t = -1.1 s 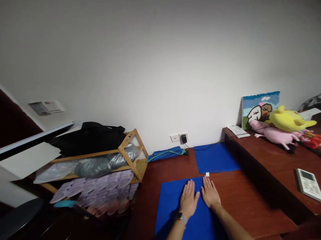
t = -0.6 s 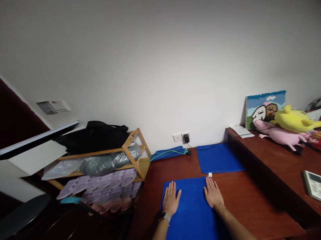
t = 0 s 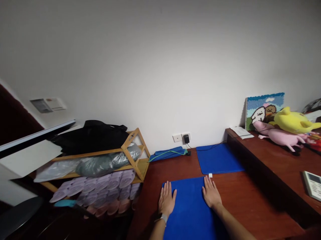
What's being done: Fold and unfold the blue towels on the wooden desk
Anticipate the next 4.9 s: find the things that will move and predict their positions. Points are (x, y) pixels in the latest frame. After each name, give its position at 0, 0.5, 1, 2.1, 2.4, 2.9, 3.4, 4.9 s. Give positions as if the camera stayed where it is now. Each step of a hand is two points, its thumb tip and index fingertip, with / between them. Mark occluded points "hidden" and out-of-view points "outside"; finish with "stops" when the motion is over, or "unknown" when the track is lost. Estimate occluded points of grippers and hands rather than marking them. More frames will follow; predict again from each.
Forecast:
left hand: (175, 191)/(170, 183) (204, 188)/(200, 179) (173, 191)/(167, 184) (208, 206)/(205, 193) (183, 214)/(179, 200) (172, 216)/(167, 203) (171, 215)/(166, 203) (167, 228)/(162, 214)
right hand: (203, 187)/(205, 178) (204, 188)/(203, 178) (204, 186)/(205, 177) (207, 200)/(207, 189) (207, 199)/(208, 188) (209, 211)/(209, 198) (210, 217)/(211, 202) (208, 227)/(208, 210)

